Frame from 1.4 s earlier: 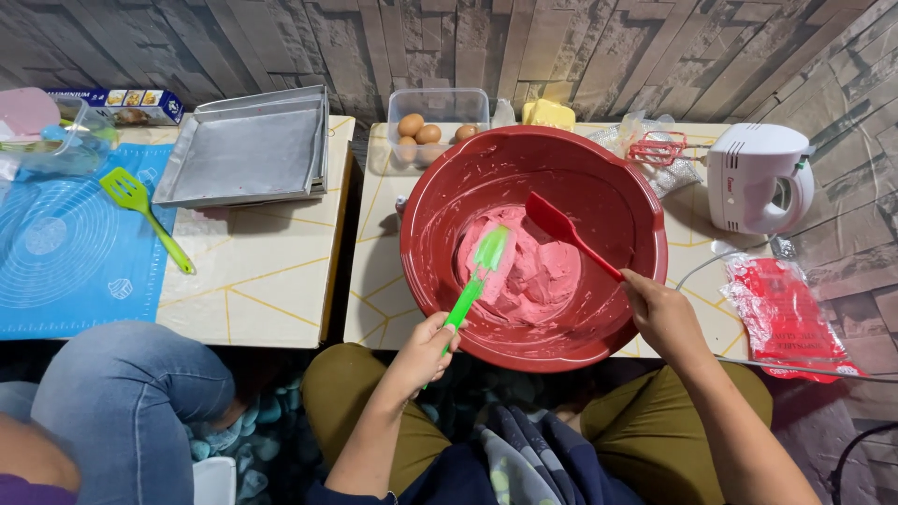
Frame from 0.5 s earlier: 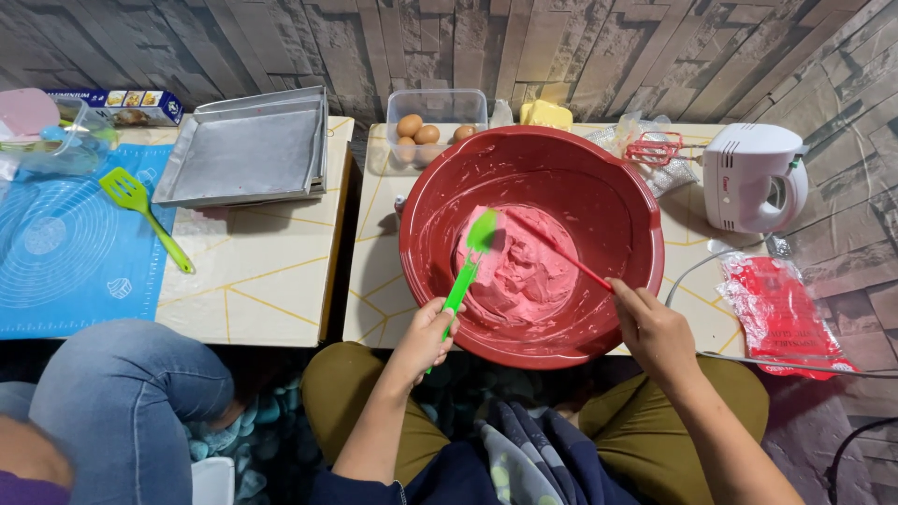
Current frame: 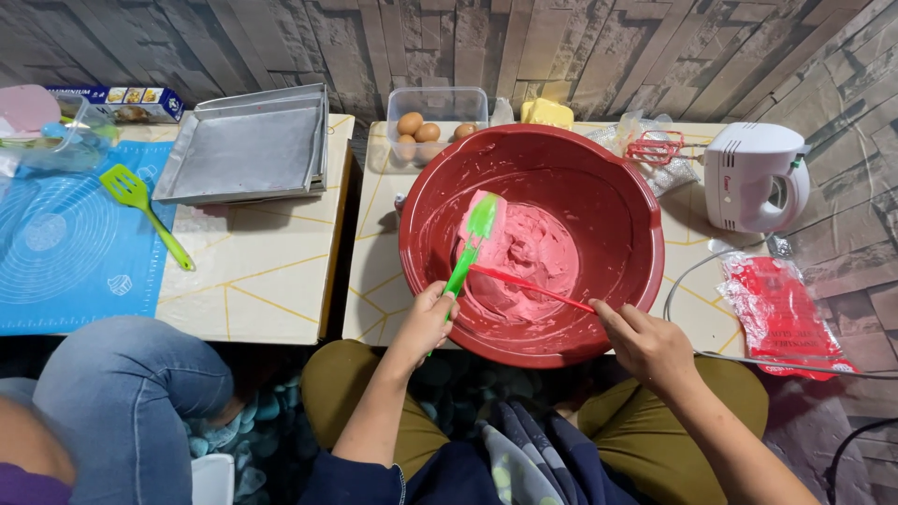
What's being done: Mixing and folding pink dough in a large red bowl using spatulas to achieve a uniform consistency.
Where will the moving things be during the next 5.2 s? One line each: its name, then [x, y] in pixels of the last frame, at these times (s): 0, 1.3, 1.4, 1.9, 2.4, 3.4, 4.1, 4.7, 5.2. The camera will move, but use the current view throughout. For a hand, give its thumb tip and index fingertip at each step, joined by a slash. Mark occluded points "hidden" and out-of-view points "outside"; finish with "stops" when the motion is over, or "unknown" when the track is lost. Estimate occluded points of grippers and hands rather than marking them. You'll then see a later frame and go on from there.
green silicone scraper spatula: [467, 255] [480, 282] [488, 287] [497, 282] [485, 280] [476, 285] [478, 284] [487, 291] [462, 272]
red silicone spatula: [535, 289] [588, 235] [577, 243] [582, 258] [553, 273] [570, 248] [545, 274] [553, 255] [589, 250]
left hand: [452, 295]/[463, 294] [454, 322]/[471, 320] [464, 326]/[480, 325] [471, 321]/[487, 318] [458, 316]/[471, 316] [449, 325]/[464, 326] [451, 326]/[467, 323] [459, 330]/[475, 329] [440, 312]/[455, 310]
right hand: [612, 323]/[597, 305] [632, 289]/[623, 275] [621, 290]/[605, 284] [629, 302]/[610, 296] [622, 317]/[610, 298] [631, 300]/[619, 281] [612, 318]/[596, 300] [598, 296]/[582, 292] [631, 305]/[628, 285]

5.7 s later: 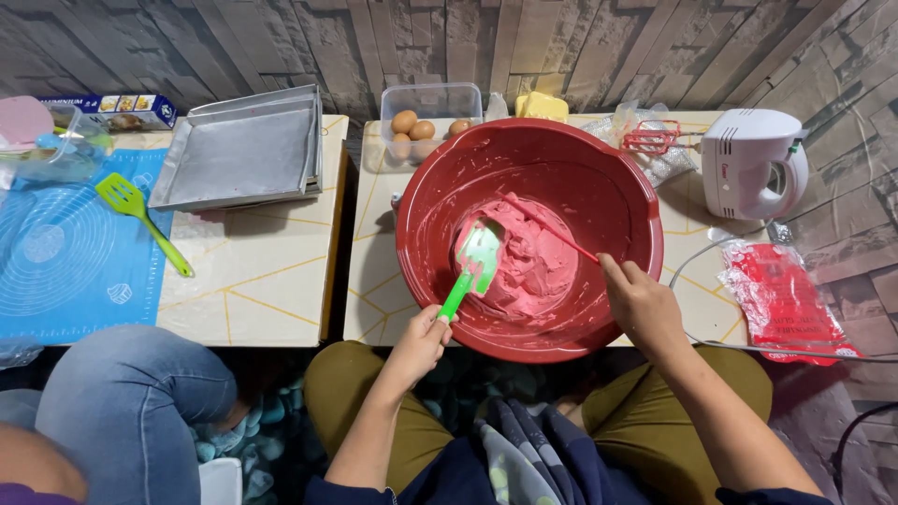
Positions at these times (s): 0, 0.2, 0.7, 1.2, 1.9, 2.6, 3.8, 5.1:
green silicone scraper spatula: [467, 275] [465, 275] [461, 270] [459, 260] [467, 273] [473, 281] [455, 270] [441, 268]
red silicone spatula: [560, 236] [569, 243] [570, 242] [524, 290] [546, 256] [569, 230] [511, 285] [559, 231]
left hand: [442, 318]/[458, 318] [442, 316]/[456, 318] [440, 311]/[455, 310] [443, 298]/[457, 296] [443, 314]/[457, 316] [446, 321]/[456, 327] [445, 308]/[434, 292] [430, 312]/[418, 291]
right hand: [615, 278]/[603, 259] [627, 284]/[616, 265] [625, 288]/[615, 270] [592, 324]/[583, 311] [613, 298]/[601, 283] [621, 273]/[615, 257] [568, 324]/[559, 306] [602, 281]/[598, 265]

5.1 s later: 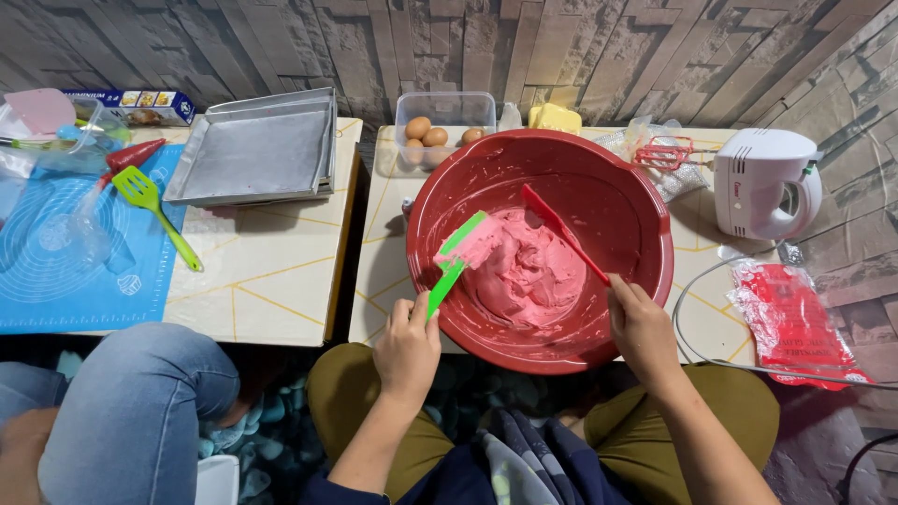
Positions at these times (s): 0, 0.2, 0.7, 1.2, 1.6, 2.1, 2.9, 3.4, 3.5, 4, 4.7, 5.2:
green silicone scraper spatula: [450, 272] [448, 273] [460, 268] [467, 266] [471, 274] [452, 272] [457, 266] [463, 268] [464, 270] [481, 272] [484, 275] [457, 256]
red silicone spatula: [570, 240] [586, 227] [557, 258] [530, 280] [553, 258] [565, 259] [533, 285] [553, 267] [566, 257] [561, 259] [538, 277] [556, 294]
left hand: [437, 316]/[427, 295] [436, 316]/[425, 295] [447, 312]/[440, 291] [455, 311]/[447, 288] [452, 322]/[449, 300] [435, 321]/[429, 298] [444, 310]/[437, 290] [446, 317]/[439, 294] [447, 318]/[440, 297] [462, 317]/[458, 296] [467, 315]/[465, 300] [445, 301]/[434, 285]
right hand: [611, 292]/[608, 276] [627, 290]/[619, 272] [605, 311]/[599, 292] [584, 327]/[577, 310] [600, 309]/[595, 292] [615, 306]/[611, 292] [591, 329]/[583, 314] [603, 315]/[598, 300] [615, 307]/[611, 290] [602, 306]/[585, 305] [600, 322]/[587, 300] [624, 343]/[608, 316]

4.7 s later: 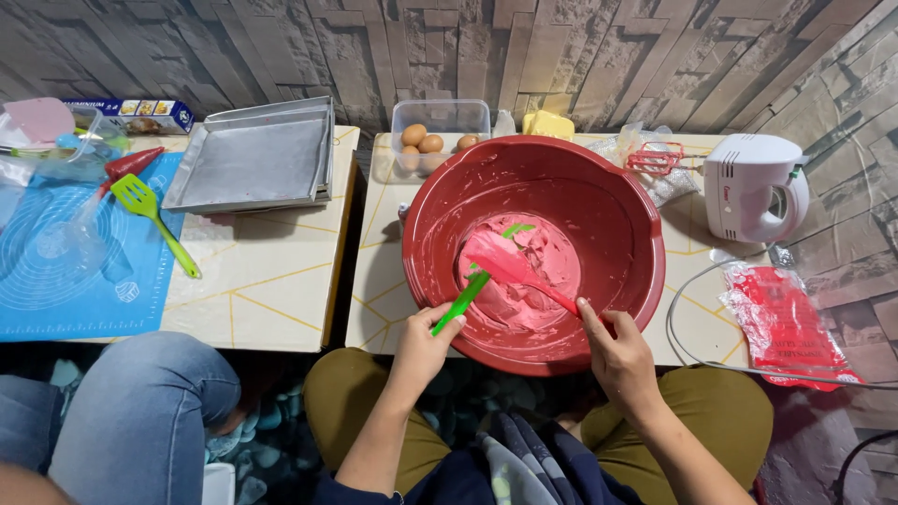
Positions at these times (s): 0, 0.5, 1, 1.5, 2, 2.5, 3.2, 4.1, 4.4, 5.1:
green silicone scraper spatula: [480, 279] [454, 261] [466, 270] [457, 276] [457, 278] [466, 276] [482, 274] [487, 271] [482, 270] [472, 265]
red silicone spatula: [533, 281] [551, 298] [537, 286] [570, 258] [581, 262] [524, 302] [529, 296] [535, 290] [543, 281] [540, 291]
left hand: [464, 319]/[462, 304] [441, 305]/[431, 290] [448, 318]/[444, 298] [438, 329]/[433, 307] [439, 329]/[431, 307] [448, 322]/[441, 300] [461, 320]/[456, 301] [464, 317]/[461, 294] [455, 314]/[456, 290] [449, 308]/[447, 285]
right hand: [594, 325]/[581, 303] [618, 347]/[602, 319] [606, 332]/[589, 308] [625, 311]/[610, 287] [632, 322]/[621, 299] [599, 343]/[582, 323] [595, 340]/[583, 318] [599, 337]/[591, 315] [609, 329]/[597, 310] [613, 334]/[590, 313]

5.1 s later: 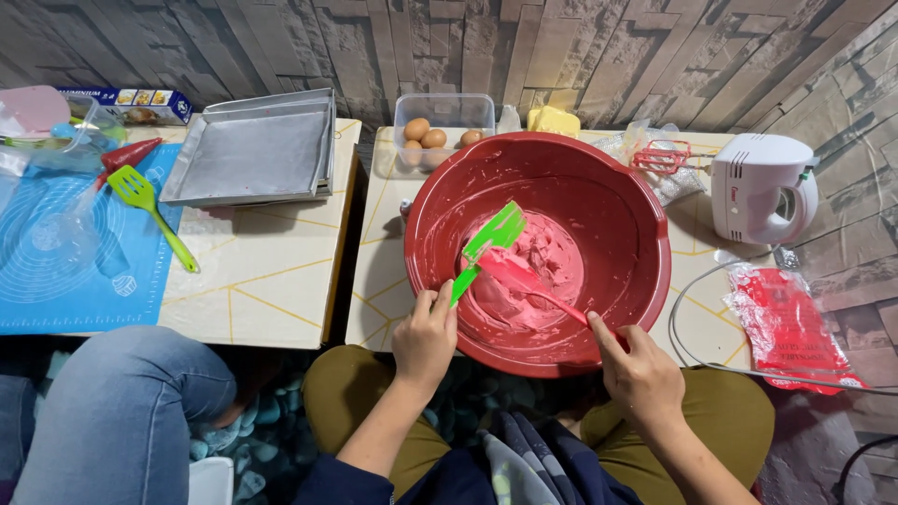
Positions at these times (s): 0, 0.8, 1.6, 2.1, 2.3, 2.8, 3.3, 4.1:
red silicone spatula: [543, 292] [542, 291] [564, 286] [567, 275] [582, 279] [587, 258] [552, 297] [573, 290]
right hand: [616, 337]/[594, 315] [628, 337]/[600, 315] [636, 340]/[617, 311] [634, 329]/[620, 303] [644, 337]/[633, 308] [643, 322]/[637, 294] [626, 348]/[605, 322] [643, 335]/[623, 315]

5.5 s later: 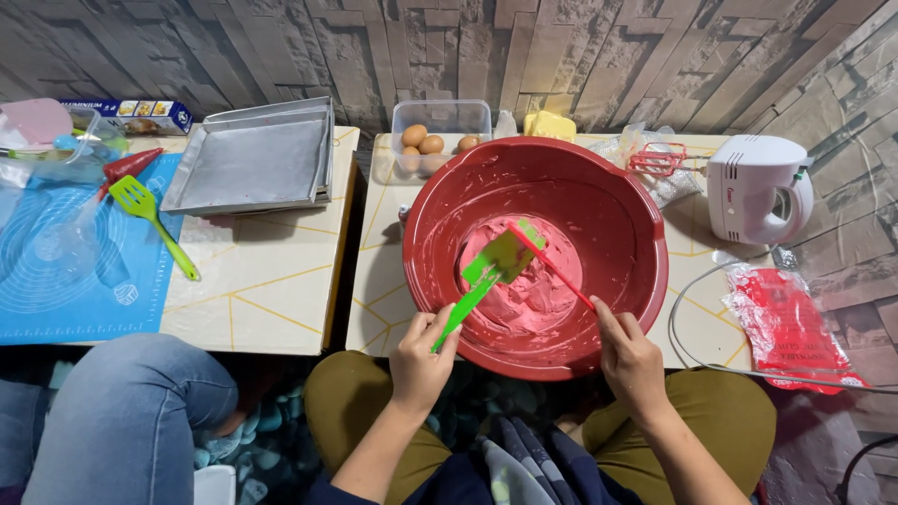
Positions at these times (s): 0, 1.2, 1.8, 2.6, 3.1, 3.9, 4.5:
green silicone scraper spatula: [484, 282] [473, 269] [482, 266] [485, 269] [487, 272] [480, 259] [485, 253]
red silicone spatula: [556, 271] [592, 253] [564, 294] [563, 288] [570, 284] [581, 289] [564, 294]
left hand: [454, 327]/[453, 308] [450, 311]/[467, 316] [457, 309]/[450, 338] [460, 311]/[480, 317] [462, 311]/[479, 321] [457, 297]/[473, 312] [463, 289]/[473, 300]
right hand: [606, 326]/[596, 299] [634, 323]/[621, 293] [646, 332]/[616, 313] [629, 330]/[615, 310] [651, 318]/[619, 301] [643, 325]/[631, 307] [632, 327]/[609, 311]

